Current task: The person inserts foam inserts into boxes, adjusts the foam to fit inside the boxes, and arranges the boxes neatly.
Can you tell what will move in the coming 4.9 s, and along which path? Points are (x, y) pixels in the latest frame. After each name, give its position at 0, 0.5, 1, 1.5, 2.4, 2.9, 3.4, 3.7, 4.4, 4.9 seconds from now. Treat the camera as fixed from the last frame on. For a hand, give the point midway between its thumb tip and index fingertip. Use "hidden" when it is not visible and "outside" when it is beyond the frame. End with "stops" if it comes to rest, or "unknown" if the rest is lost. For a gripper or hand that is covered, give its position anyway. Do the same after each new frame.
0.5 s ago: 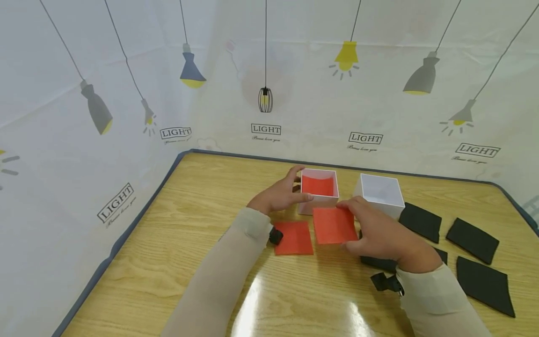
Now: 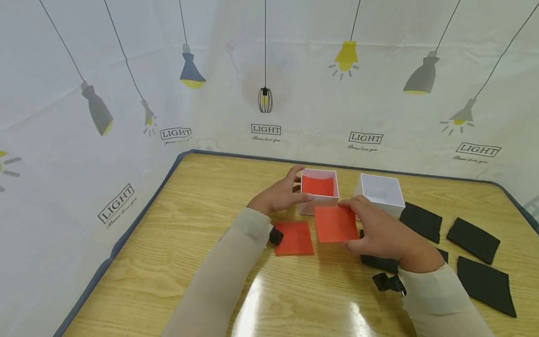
red square foam insert: (336, 225) (336, 220) (336, 216) (335, 212) (333, 206) (331, 202) (328, 199) (326, 196) (325, 189) (325, 184)
right hand: (339, 220) (339, 218) (339, 213) (337, 211) (335, 205) (333, 201) (332, 197) (329, 196) (327, 189) (328, 183)

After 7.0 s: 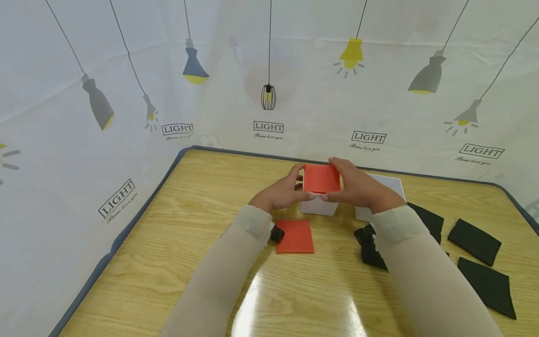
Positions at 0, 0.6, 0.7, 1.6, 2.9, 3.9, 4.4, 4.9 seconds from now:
right hand: (324, 178) (319, 190) (318, 193) (316, 199) (309, 196) (307, 198) stops

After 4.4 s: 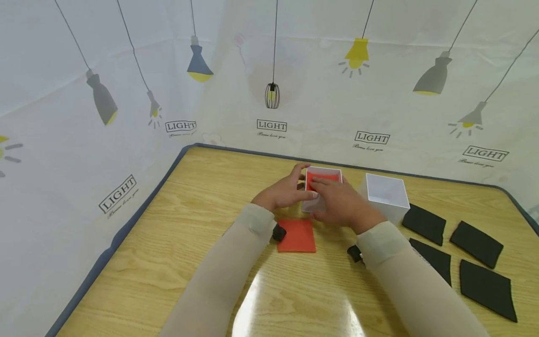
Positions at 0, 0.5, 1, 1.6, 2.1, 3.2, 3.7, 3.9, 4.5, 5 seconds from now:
right hand: (309, 197) (307, 194) (305, 192) (306, 191) (306, 192) (304, 230) stops

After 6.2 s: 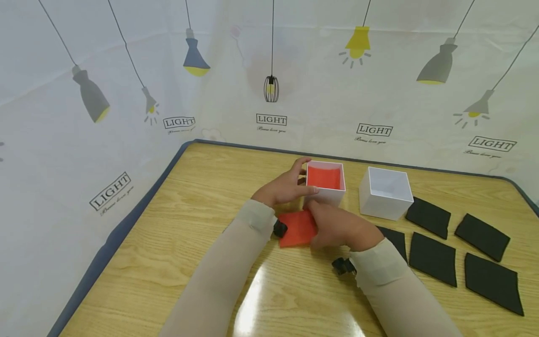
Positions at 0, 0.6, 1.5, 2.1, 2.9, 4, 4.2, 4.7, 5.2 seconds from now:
red square foam insert: (298, 228) (299, 228) (307, 226) (315, 218) (324, 206) (328, 186) (328, 183) (327, 175) (326, 173)
right hand: (308, 225) (304, 226) (310, 221) (318, 215) (326, 202) (332, 183) (332, 180) (333, 172) (333, 171)

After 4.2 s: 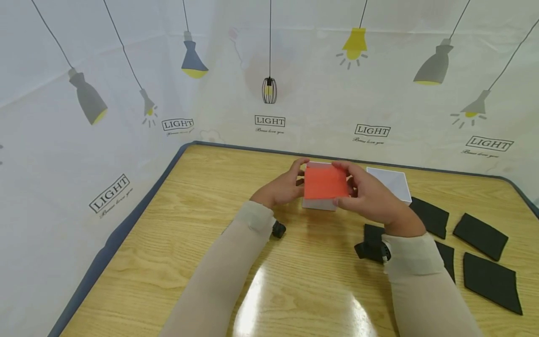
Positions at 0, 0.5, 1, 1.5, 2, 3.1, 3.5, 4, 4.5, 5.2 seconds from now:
red square foam insert: (326, 183) (326, 176) (324, 173) (324, 172) (323, 173) (321, 172) (322, 173) (322, 174) stops
right hand: (330, 180) (331, 173) (331, 171) (331, 170) (330, 172) (307, 190) (311, 189) (315, 189) (314, 192) (315, 195)

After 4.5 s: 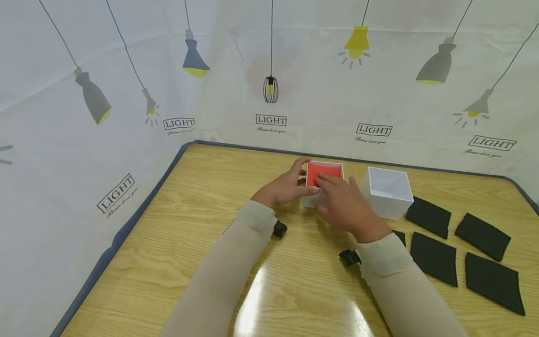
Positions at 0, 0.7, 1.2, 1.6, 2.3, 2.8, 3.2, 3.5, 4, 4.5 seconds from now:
left hand: (313, 173) (313, 173) (313, 173) (313, 173) (314, 173) (314, 173) (313, 173) (313, 172) (311, 157) (333, 154)
right hand: (315, 191) (316, 194) (317, 193) (314, 191) (315, 192) (314, 185) (313, 180) (317, 178) (334, 170) (363, 167)

